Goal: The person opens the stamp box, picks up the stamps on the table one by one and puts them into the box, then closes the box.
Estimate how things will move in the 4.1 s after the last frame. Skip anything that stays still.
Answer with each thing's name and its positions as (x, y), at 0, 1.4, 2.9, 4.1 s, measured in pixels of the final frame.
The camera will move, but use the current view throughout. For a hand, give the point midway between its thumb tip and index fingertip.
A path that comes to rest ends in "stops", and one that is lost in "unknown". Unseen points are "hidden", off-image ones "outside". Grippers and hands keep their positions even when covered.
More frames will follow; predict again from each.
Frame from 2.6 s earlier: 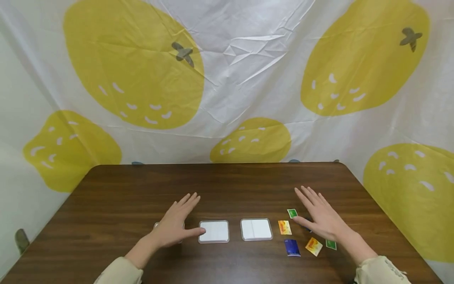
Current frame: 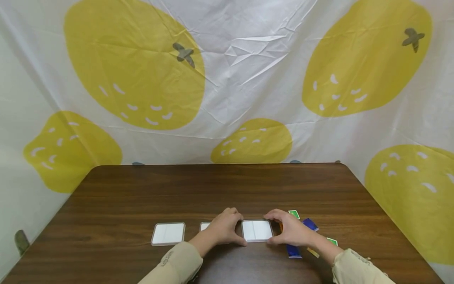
clear plastic box lid: (257, 230) (257, 228) (261, 211) (255, 204)
right hand: (265, 224) (266, 225) (269, 210) (263, 200)

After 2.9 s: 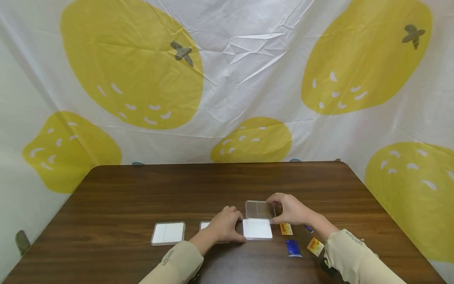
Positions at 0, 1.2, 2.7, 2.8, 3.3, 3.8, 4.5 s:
clear plastic box lid: (260, 210) (255, 202) stops
left hand: (246, 226) (246, 226) (207, 226) stops
right hand: (268, 208) (263, 199) (237, 221) (234, 224) (228, 227) stops

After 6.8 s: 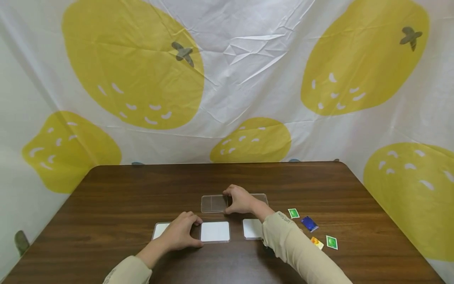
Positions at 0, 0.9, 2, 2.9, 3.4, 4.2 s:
clear plastic box lid: (168, 233) (168, 233) (168, 233) (169, 233) (169, 230) (176, 208)
left hand: (207, 229) (196, 222) (164, 232) stops
right hand: (226, 199) (215, 207) (188, 226) (186, 230) (186, 225) (191, 203)

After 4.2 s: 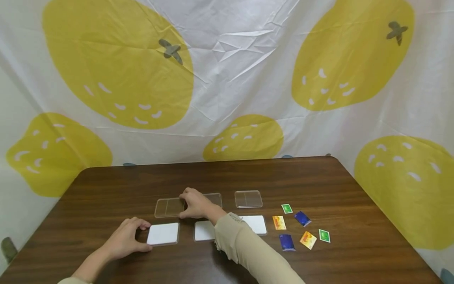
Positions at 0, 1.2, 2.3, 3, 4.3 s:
left hand: (159, 232) (160, 232) (226, 221) (237, 221) (242, 221)
right hand: (185, 202) (193, 202) (272, 202) (288, 201) (287, 203)

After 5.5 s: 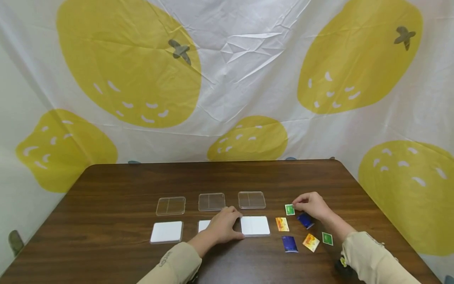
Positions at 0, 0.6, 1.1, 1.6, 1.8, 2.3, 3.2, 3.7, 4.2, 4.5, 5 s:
green postage stamp: (289, 210) (275, 217) (261, 223) stops
right hand: (292, 202) (278, 208) (266, 214) (265, 214) (265, 214) (265, 215) (268, 211) (290, 213) (312, 221) (327, 228) (326, 232)

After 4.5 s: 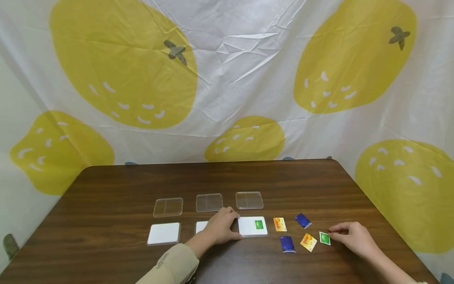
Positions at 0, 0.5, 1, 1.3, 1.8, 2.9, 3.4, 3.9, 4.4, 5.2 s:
green postage stamp: (325, 238) (325, 238) (324, 238) (324, 237) (324, 237) (322, 235) (299, 226) (263, 223) (245, 224) (244, 225)
right hand: (324, 228) (324, 231) (323, 233) (322, 232) (324, 232) (323, 226) (301, 218) (268, 214) (251, 214) (249, 215)

